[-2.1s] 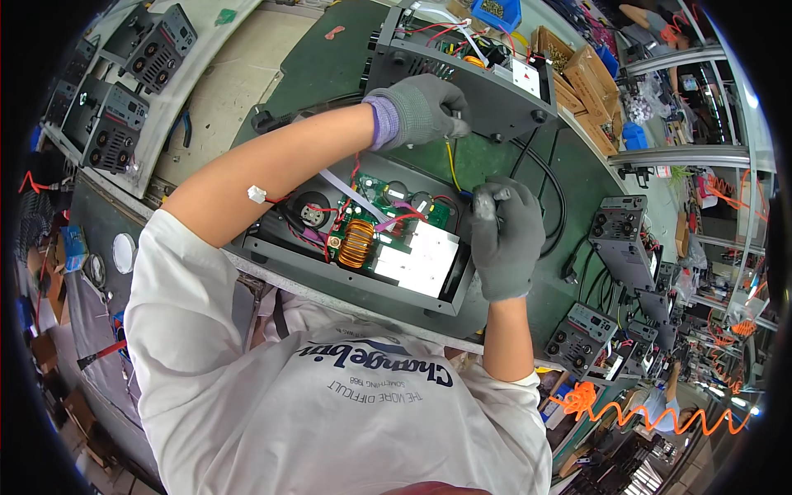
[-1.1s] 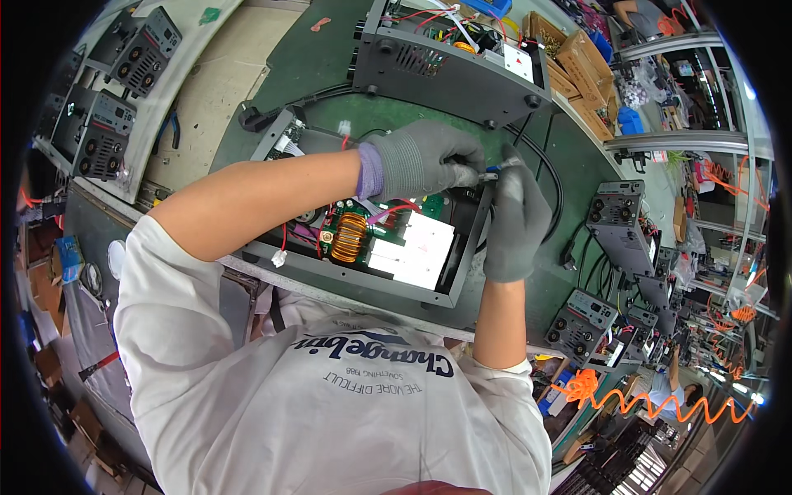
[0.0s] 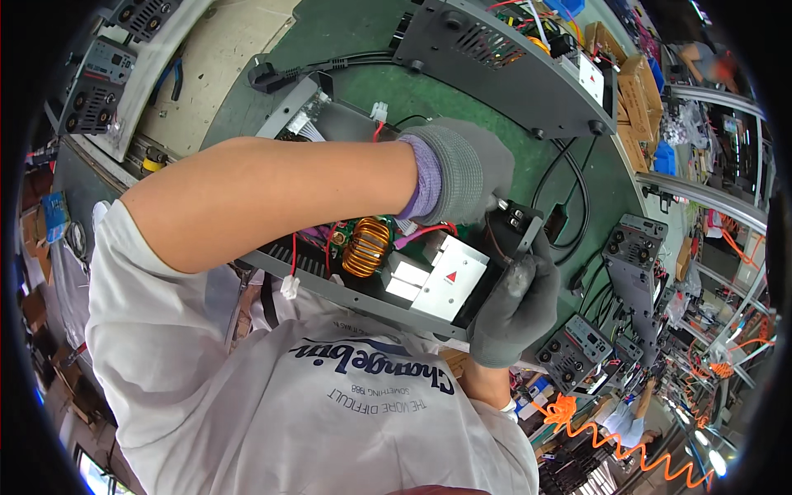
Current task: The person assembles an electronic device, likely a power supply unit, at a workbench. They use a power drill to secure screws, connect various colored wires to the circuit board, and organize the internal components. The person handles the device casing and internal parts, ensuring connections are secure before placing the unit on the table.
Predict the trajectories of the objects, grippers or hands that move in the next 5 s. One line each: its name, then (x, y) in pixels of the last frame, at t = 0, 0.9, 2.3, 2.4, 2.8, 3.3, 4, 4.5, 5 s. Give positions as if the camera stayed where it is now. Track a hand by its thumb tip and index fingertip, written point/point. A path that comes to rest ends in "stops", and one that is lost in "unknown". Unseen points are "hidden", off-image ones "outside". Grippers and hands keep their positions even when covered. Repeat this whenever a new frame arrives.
open gray power supply chassis: (377, 229) (377, 237) (386, 240) (388, 245) (385, 246) (386, 254) (389, 254) (391, 257) (392, 241)
brown wire with clear terminal: (494, 241) (504, 243) (524, 241) (517, 245) (491, 232) (494, 226) (497, 218) (503, 215) (488, 204)
left hand: (483, 200)/(476, 196) (478, 213)/(470, 201) (500, 235)/(511, 215) (502, 248)/(515, 226) (460, 206)/(471, 193) (467, 214)/(477, 198) (477, 209)/(479, 192) (467, 209)/(466, 192) (496, 136)/(492, 126)
right hand: (523, 261)/(517, 249) (530, 259)/(525, 258) (542, 246)/(527, 250) (536, 238)/(525, 243) (497, 248)/(535, 230) (502, 246)/(537, 227) (499, 246)/(534, 225) (501, 245)/(535, 217) (499, 240)/(541, 213)

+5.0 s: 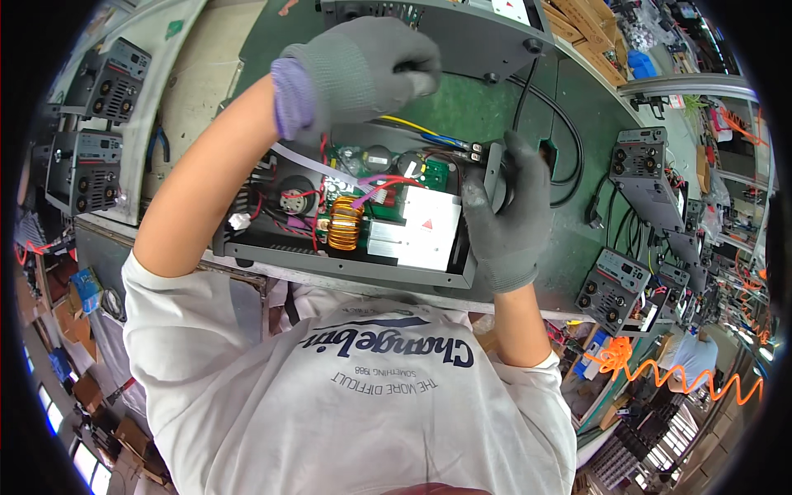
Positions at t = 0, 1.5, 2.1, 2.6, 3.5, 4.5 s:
red wire with purple terminal: (381, 178) (446, 235) (463, 140) (462, 143) hidden (459, 139)
red wire with purple terminal: (379, 188) (475, 189) (467, 191) (467, 190) (471, 185) (460, 152)
left hand: (421, 86)/(419, 81) (437, 230)/(439, 221) (449, 150)/(453, 140) (441, 145)/(450, 138) (457, 191)/(469, 171) (426, 154)/(433, 147)
right hand: (469, 181)/(502, 141) (494, 189)/(493, 179) (495, 191)/(492, 177) (494, 188)/(490, 180) (496, 189)/(501, 181) (463, 190)/(494, 154)

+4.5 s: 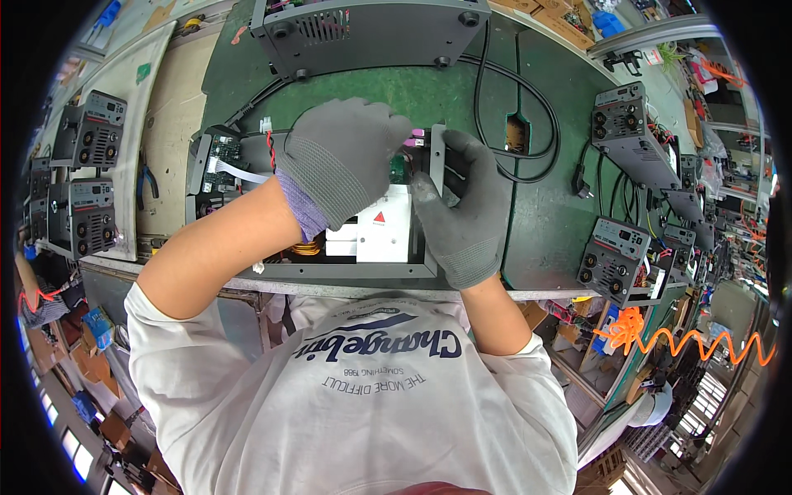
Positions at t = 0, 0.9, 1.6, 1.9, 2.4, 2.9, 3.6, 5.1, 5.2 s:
open gray power supply chassis: (316, 210) (318, 214) (306, 222) (296, 226) (294, 230) (282, 232) (264, 238) (303, 225) (298, 226)
red wire with purple terminal: (411, 142) (395, 143) stops
purple-white ribbon cable: (244, 174) (262, 187) (141, 157) (139, 162) (156, 158) (149, 186) (151, 185) (214, 194) (211, 196)
twisted red-black wire with white plug: (269, 141) (269, 141) (248, 146) (243, 164) hidden hidden (229, 195) (250, 181) (249, 181)
red-black lead with white plug: (257, 266) (257, 266) (257, 266) (257, 266) (231, 219) (206, 238) hidden (138, 241) (133, 245)
thin red lead with white plug: hidden hidden hidden hidden (244, 241) (244, 241) (244, 241) (170, 252) (166, 254)
left hand: (378, 150)/(384, 142) (289, 96)/(315, 78) (147, 142)/(200, 117) (152, 150)/(203, 124) (169, 148)/(214, 134) (160, 167)/(204, 149) (169, 170)/(213, 154) (193, 216)/(206, 202) (191, 216)/(206, 198)
right hand: (420, 179)/(447, 138) (425, 167)/(452, 131) (243, 152)/(271, 145) (251, 193)/(273, 166) (272, 223)/(260, 206) (267, 220)/(274, 214) (257, 237)/(266, 223) (266, 185)/(278, 170) (269, 188)/(282, 171)

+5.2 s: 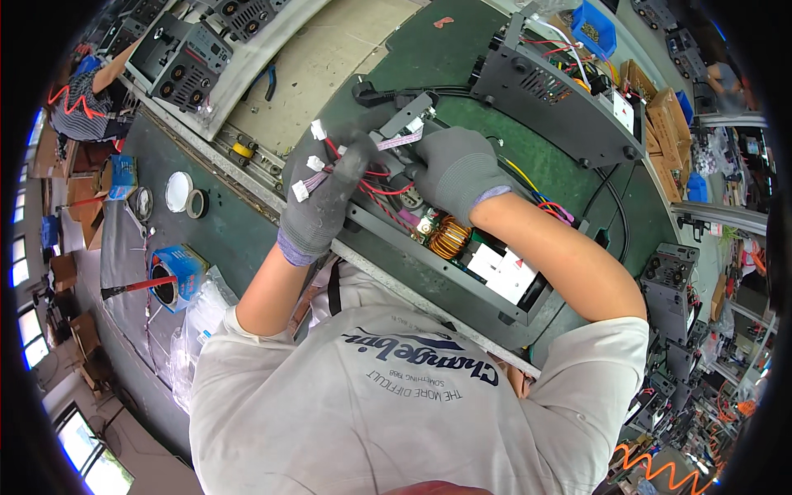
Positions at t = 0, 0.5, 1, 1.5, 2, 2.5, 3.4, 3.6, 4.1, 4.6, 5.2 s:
purple-white ribbon cable: (384, 145) (383, 146) (331, 183) (387, 169) (345, 143) stops
red-black lead with white plug: (318, 130) (320, 133) (332, 130) (435, 107) (405, 150) (403, 154) hidden hidden hidden hidden hidden
thin red lead with white plug: (316, 163) (317, 167) (316, 162) (378, 179) (382, 194) (382, 194) (364, 207) (356, 227) (356, 227) (368, 207) (381, 184)
left hand: (358, 148)/(372, 141) (365, 148)/(378, 129) (381, 157)/(380, 146) (405, 187)/(400, 138) (361, 141)/(374, 129) (364, 143)/(375, 133) (363, 135)/(377, 130) stops
right hand: (414, 172)/(430, 165) (409, 167)/(424, 163) (412, 212)/(404, 187) (427, 131)/(436, 100) (421, 163)/(429, 160) (413, 167)/(426, 164) (398, 204)/(415, 189) (412, 215)/(418, 203) (406, 203)/(419, 194) (427, 228)/(436, 231) (391, 203)/(386, 181)

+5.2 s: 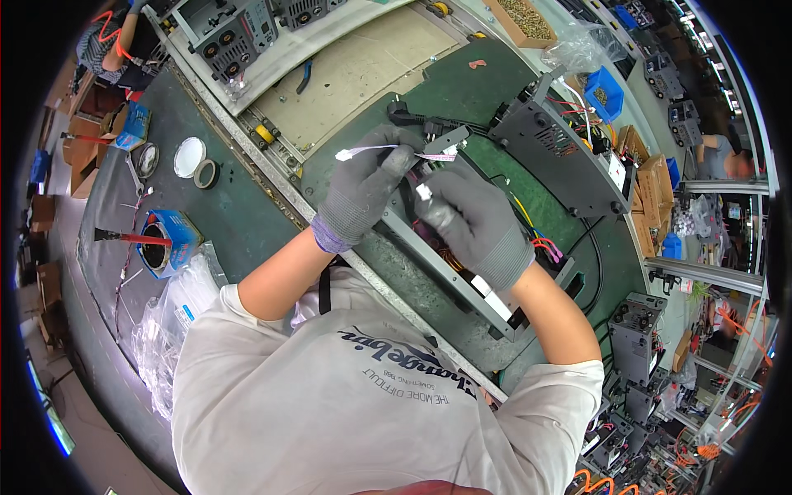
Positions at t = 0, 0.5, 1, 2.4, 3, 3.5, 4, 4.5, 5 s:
purple-white ribbon cable: (390, 146) (404, 116) (397, 121) (399, 122) (397, 122) (401, 118) (397, 114) (476, 157) (488, 198)
thin red lead with white plug: (423, 192) (452, 153) (464, 152) hidden hidden hidden hidden hidden hidden
thin red lead with white plug: hidden (434, 184) (434, 184) (466, 182) (433, 169) (427, 159) (423, 156) hidden hidden
left hand: (407, 146)/(418, 151) (424, 117)/(435, 119) (417, 117)/(428, 124) (423, 127)/(433, 140) (422, 122)/(431, 141) (422, 118)/(435, 133) (421, 121)/(430, 141) (476, 188)/(479, 145) (489, 193)/(490, 187)
right hand: (422, 212)/(419, 192) (455, 170)/(457, 165) (463, 161)/(469, 165) (458, 193)/(448, 175) (442, 179)/(442, 175) (446, 178)/(446, 175) (434, 171)/(430, 165) (501, 164)/(504, 159) (545, 221)/(546, 222)

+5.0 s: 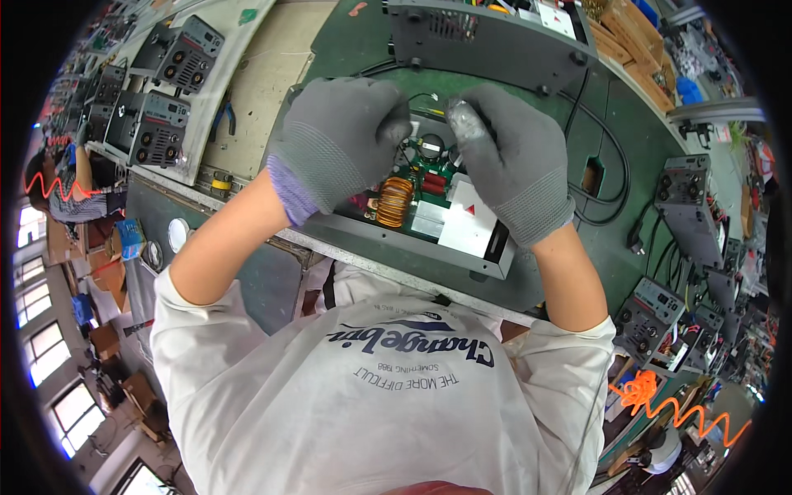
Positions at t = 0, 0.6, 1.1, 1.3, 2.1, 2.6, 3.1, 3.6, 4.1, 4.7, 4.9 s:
purple-white ribbon cable: (408, 129) (378, 170) hidden hidden hidden hidden (371, 143) stops
thin black wire with small white plug: (420, 94) (420, 94) (420, 94) (420, 94) (420, 94) (411, 78) (396, 53) (352, 98) stops
left hand: (387, 126)/(387, 119) (357, 169)/(351, 164) (359, 173)/(350, 168) (350, 179)/(341, 172) (359, 177)/(348, 168) (394, 106)/(369, 115) (385, 92)/(379, 96) (330, 126)/(317, 95) (333, 129)/(319, 94) stops
right hand: (454, 120)/(464, 120) (452, 136)/(469, 129) (452, 142)/(469, 130) (455, 141)/(468, 128) (457, 139)/(471, 128) (458, 137)/(471, 128) (398, 57)/(379, 54) (364, 105)/(375, 97) stops

